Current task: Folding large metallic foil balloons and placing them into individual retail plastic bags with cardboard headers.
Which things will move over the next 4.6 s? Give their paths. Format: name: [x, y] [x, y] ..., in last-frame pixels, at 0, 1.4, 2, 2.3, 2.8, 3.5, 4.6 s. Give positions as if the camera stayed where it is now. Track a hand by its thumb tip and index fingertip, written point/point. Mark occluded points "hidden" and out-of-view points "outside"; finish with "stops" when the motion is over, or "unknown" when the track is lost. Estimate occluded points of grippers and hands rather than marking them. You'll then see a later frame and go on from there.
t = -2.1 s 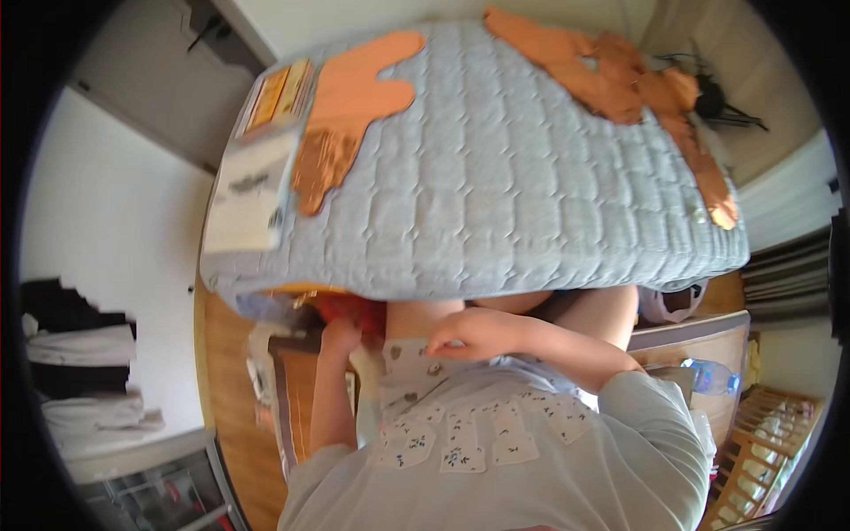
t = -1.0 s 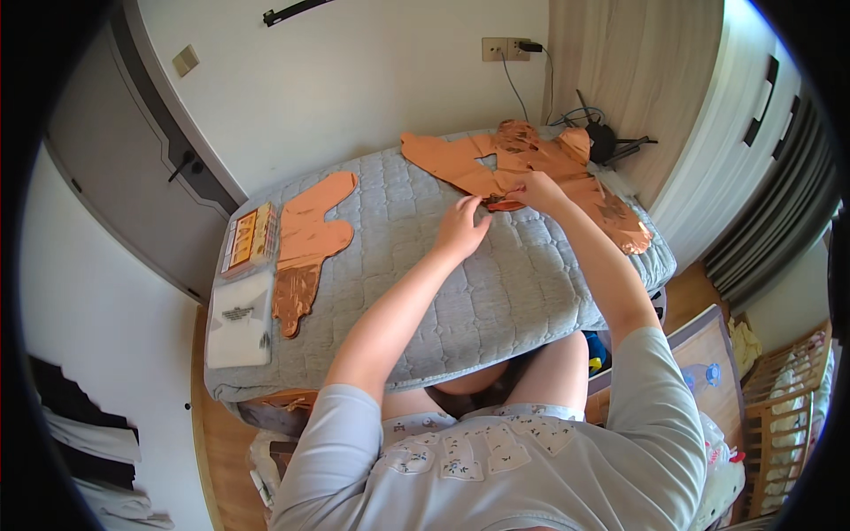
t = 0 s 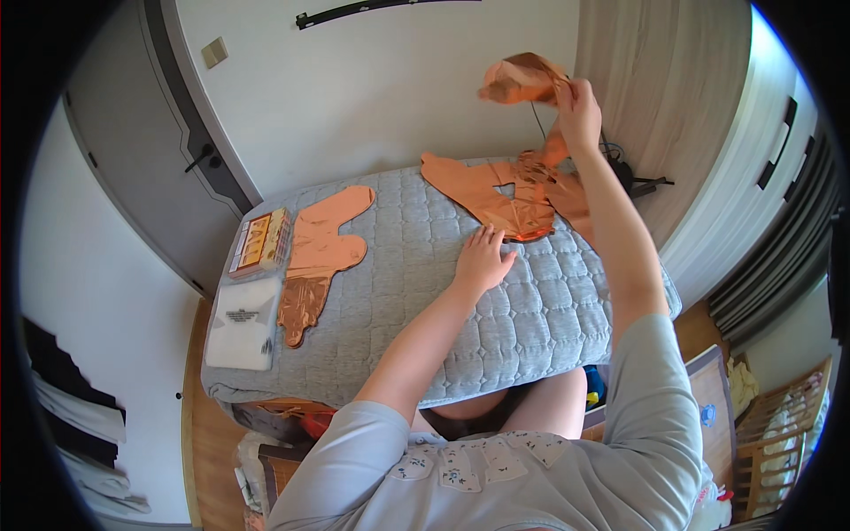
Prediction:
copper foil letter A balloon: [525, 80] [417, 322] [425, 309] [367, 323] stops
copper foil letter F balloon: [319, 258] [319, 258] [319, 258] [319, 258] [314, 259] [315, 256] [431, 247]
left hand: [513, 253]/[500, 227] [378, 296]/[379, 291] [419, 300]/[410, 266] [369, 310]/[356, 274] [315, 332]/[285, 318] [311, 336]/[290, 326] [311, 335]/[288, 326]
right hand: [563, 84]/[569, 85] outside outside outside [306, 331]/[303, 324] [306, 322]/[312, 321] [488, 308]/[476, 299]

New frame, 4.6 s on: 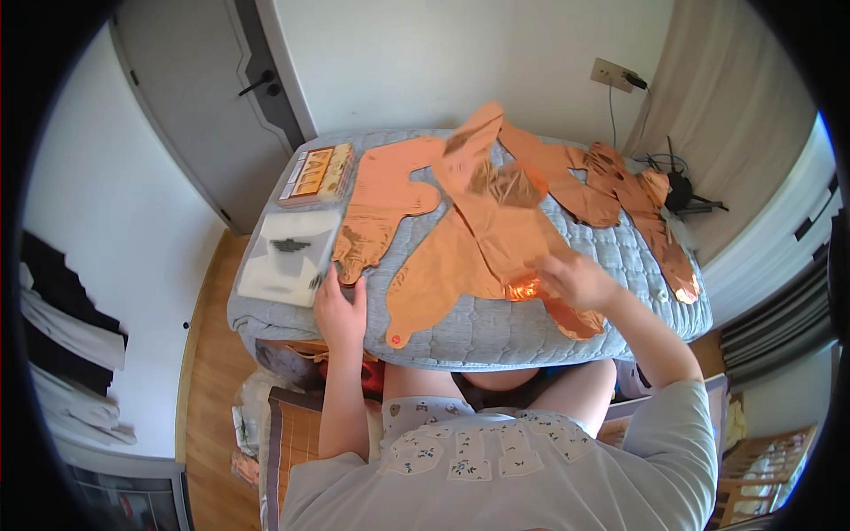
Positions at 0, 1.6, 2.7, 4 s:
copper foil letter F balloon: [502, 212] [540, 245] stops
left hand: [362, 281]/[336, 268] [478, 328]/[486, 313] [526, 313]/[539, 298] [672, 283]/[667, 280]
right hand: [551, 282]/[541, 271] [666, 247]/[668, 244] [683, 305]/[677, 292] [686, 281]/[682, 282]

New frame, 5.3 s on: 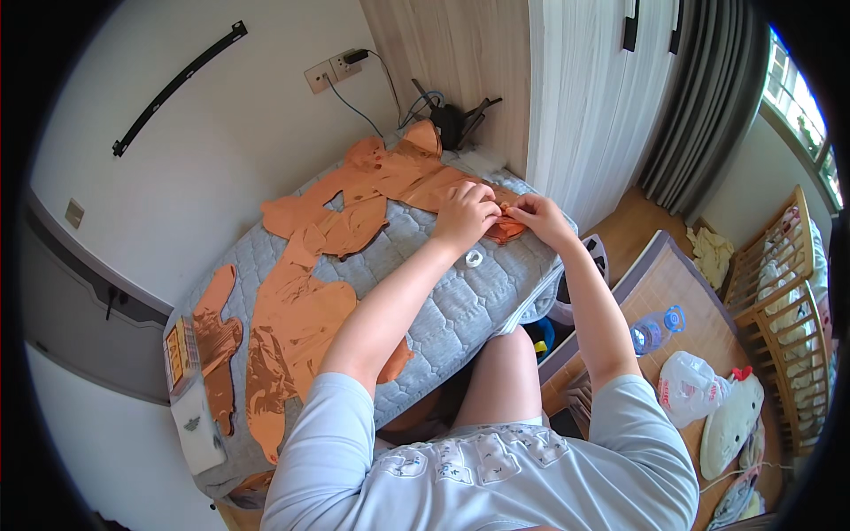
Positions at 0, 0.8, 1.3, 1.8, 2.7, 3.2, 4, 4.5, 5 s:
copper foil letter L balloon: [432, 183] [445, 150] [501, 107] [596, 47] [236, 254] [324, 304] [315, 337] [331, 339] [331, 339]
left hand: [495, 217]/[494, 214] [475, 231]/[447, 201] [477, 222]/[436, 173] [423, 228]/[418, 207] [309, 359]/[285, 316] [305, 353]/[281, 314] [307, 357]/[289, 320] [309, 355]/[289, 316] [304, 351]/[283, 314]
right hand: [509, 212]/[512, 213] [492, 124]/[496, 121] unknown

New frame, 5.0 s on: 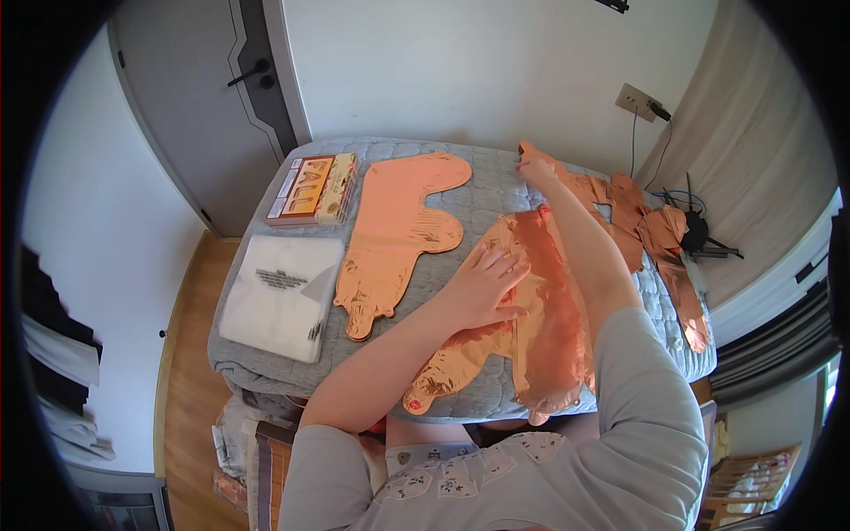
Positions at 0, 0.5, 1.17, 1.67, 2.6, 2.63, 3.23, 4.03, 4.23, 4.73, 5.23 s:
left hand: [520, 314]/[523, 264] [504, 288]/[500, 261] [506, 279]/[499, 262] [514, 282]/[503, 269] stops
right hand: [519, 169]/[522, 159] [541, 285]/[511, 280] [358, 423]/[351, 429] [356, 421]/[356, 418] [345, 415]/[343, 417] [345, 415]/[343, 417] [342, 413]/[342, 419] [369, 409]/[360, 419] [406, 445]/[388, 456] outside/[656, 519] [727, 441]/[735, 419]

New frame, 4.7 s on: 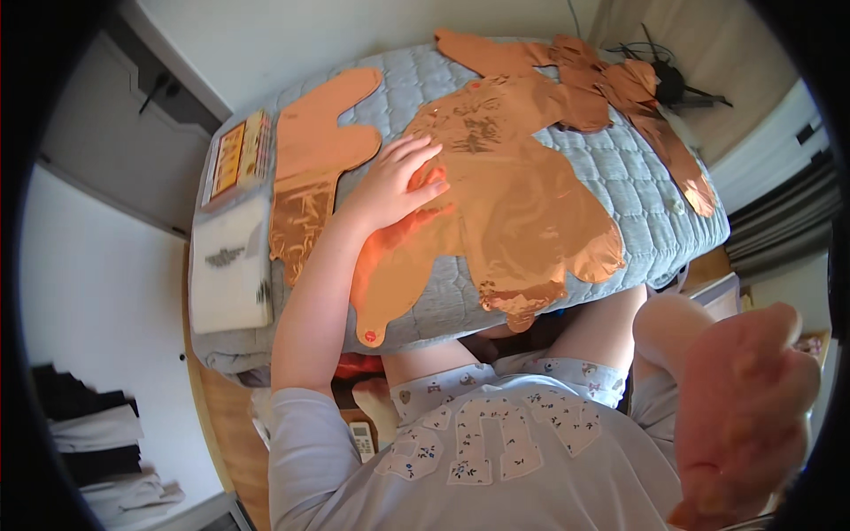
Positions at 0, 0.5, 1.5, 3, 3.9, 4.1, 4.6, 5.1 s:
copper foil letter F balloon: [531, 159] [531, 159] [531, 159] [531, 159] [531, 159] [531, 159] [531, 159] [516, 107]
left hand: [443, 189]/[436, 146] [446, 192]/[441, 151] [470, 229]/[474, 181] [443, 199]/[429, 138] [444, 197]/[431, 145] [450, 206]/[442, 154] stops
right hand: outside/[655, 500] [769, 359]/[781, 322] [550, 183]/[543, 177] [556, 185]/[540, 177] [557, 193]/[542, 186] [557, 194]/[543, 189] [557, 194]/[543, 188] [522, 83]/[532, 78]

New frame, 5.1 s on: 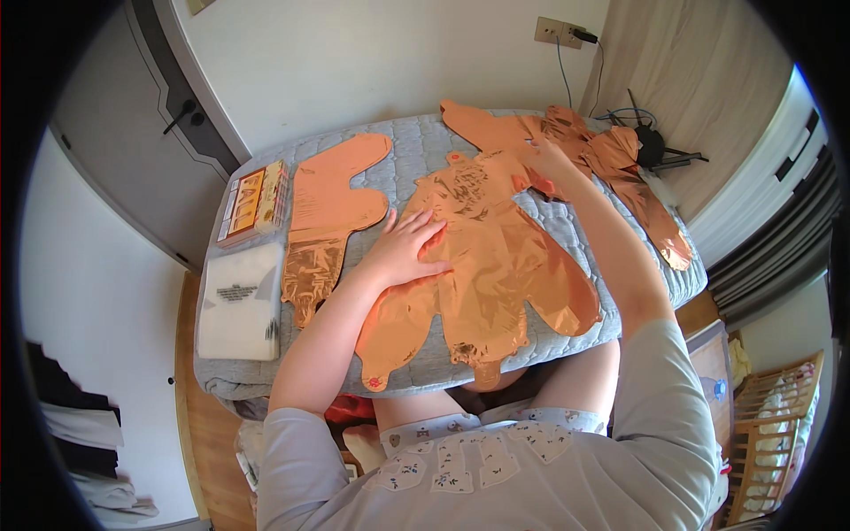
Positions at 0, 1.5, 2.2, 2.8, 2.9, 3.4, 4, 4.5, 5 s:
copper foil letter A balloon: [432, 292] [432, 292] [440, 290] [437, 290] [435, 289] [434, 288] [436, 289] [431, 284] [422, 267]
copper foil letter F balloon: [507, 179] [457, 206] [457, 206] [447, 203] [448, 201] hidden hidden hidden hidden
right hand: [514, 155]/[524, 150] [560, 249]/[575, 247] [570, 271]/[581, 266] [494, 242]/[482, 238] [493, 230]/[484, 221] [477, 233]/[481, 197] [457, 244]/[467, 193] unknown

